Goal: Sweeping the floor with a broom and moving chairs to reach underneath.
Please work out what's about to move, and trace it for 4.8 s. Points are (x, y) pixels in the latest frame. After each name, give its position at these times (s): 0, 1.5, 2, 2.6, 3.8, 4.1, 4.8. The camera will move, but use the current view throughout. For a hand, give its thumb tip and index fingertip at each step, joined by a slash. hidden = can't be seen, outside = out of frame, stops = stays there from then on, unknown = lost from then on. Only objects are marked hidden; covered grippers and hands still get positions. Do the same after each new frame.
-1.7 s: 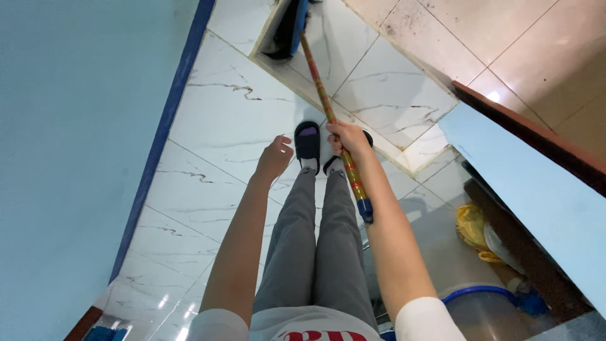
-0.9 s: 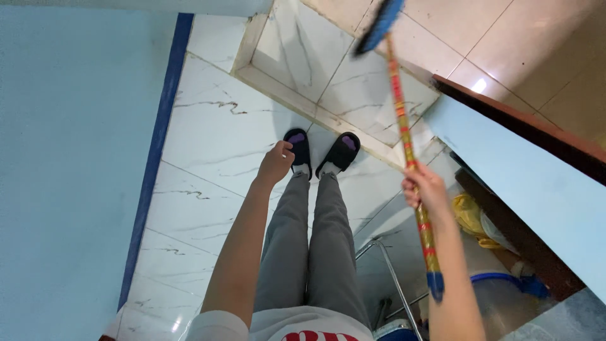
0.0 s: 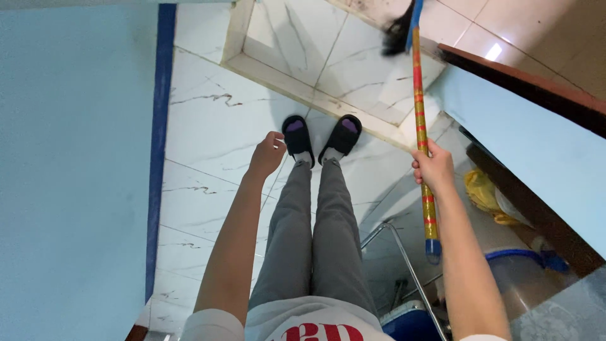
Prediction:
broom with red and gold handle and blue head: (419, 97) (436, 157) outside outside outside outside outside
left hand: (283, 145)/(281, 137) (328, 121)/(323, 109) (265, 42)/(259, 37) outside outside (282, 4)/(279, 0) outside
right hand: (414, 152)/(413, 144) (426, 180)/(428, 186) (470, 32)/(456, 29) outside outside outside outside

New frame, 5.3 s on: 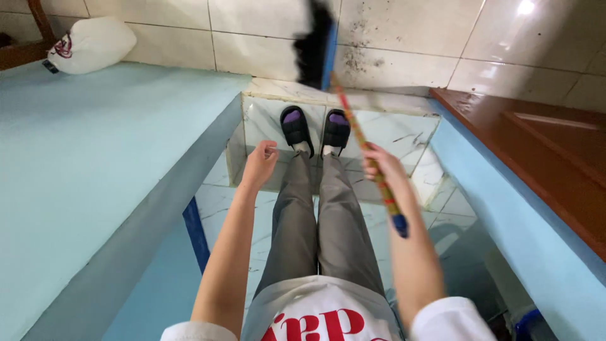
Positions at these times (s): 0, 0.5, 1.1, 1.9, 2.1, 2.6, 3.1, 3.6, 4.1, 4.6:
broom with red and gold handle and blue head: (353, 123) (452, 103) (173, 61) outside outside outside outside outside outside outside
left hand: (275, 152)/(273, 144) (284, 148)/(281, 140) (213, 106)/(210, 99) (178, 57)/(175, 53) (182, 26)/(177, 24) (177, 2)/(173, 1) outside outside outside outside
right hand: (364, 152)/(361, 145) (465, 174)/(463, 150) (211, 96)/(214, 98) outside (283, 7)/(281, 17) outside outside (304, 14)/(308, 22) outside outside

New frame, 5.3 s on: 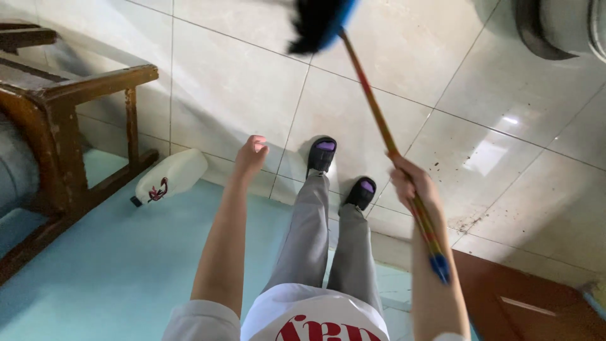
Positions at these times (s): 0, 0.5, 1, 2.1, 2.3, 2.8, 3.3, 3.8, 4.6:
broom with red and gold handle and blue head: (376, 112) (452, 166) (262, 136) (358, 121) (268, 117) (380, 123) (282, 118) (308, 97) (252, 97)
left hand: (266, 145)/(262, 137) (294, 165)/(290, 156) (277, 183)/(273, 177) (255, 173)/(253, 166) (256, 174)/(254, 167) (260, 178)/(257, 172) (272, 168)/(269, 161) stops
right hand: (402, 156)/(387, 154) (469, 233)/(451, 221) (314, 178)/(304, 184) (389, 193)/(371, 181) (313, 164)/(297, 160) (408, 172)/(405, 176) (332, 172)/(318, 164) (339, 139)/(333, 140) (283, 127)/(275, 126)

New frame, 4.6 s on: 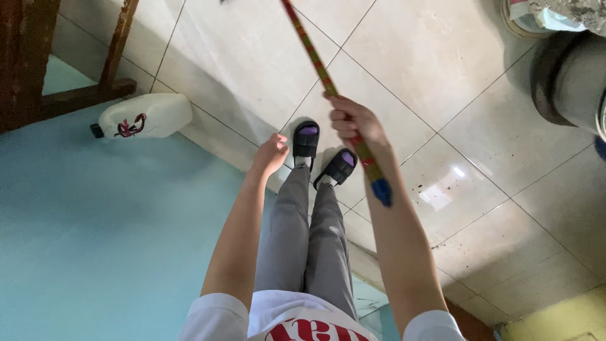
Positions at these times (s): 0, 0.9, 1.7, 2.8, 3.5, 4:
broom with red and gold handle and blue head: (312, 55) (324, 80) (442, 136) (455, 127) (462, 159) (451, 104)
left hand: (286, 148)/(282, 140) (284, 153)/(281, 145) (280, 155)/(277, 147) (294, 153)/(291, 144) (289, 159)/(287, 150) (294, 162)/(291, 153)
right hand: (335, 101)/(322, 97) (362, 143)/(353, 131) (457, 228)/(446, 205) (471, 222)/(463, 212) (468, 237)/(458, 223) (466, 167)/(457, 165)

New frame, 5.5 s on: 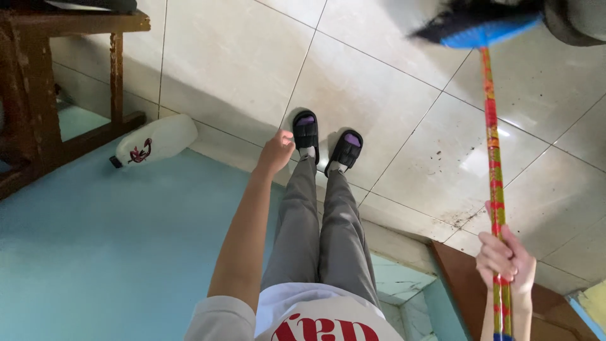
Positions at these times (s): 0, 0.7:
broom with red and gold handle and blue head: (492, 142) (465, 100)
right hand: (505, 226)/(485, 202) (483, 171)/(480, 171)

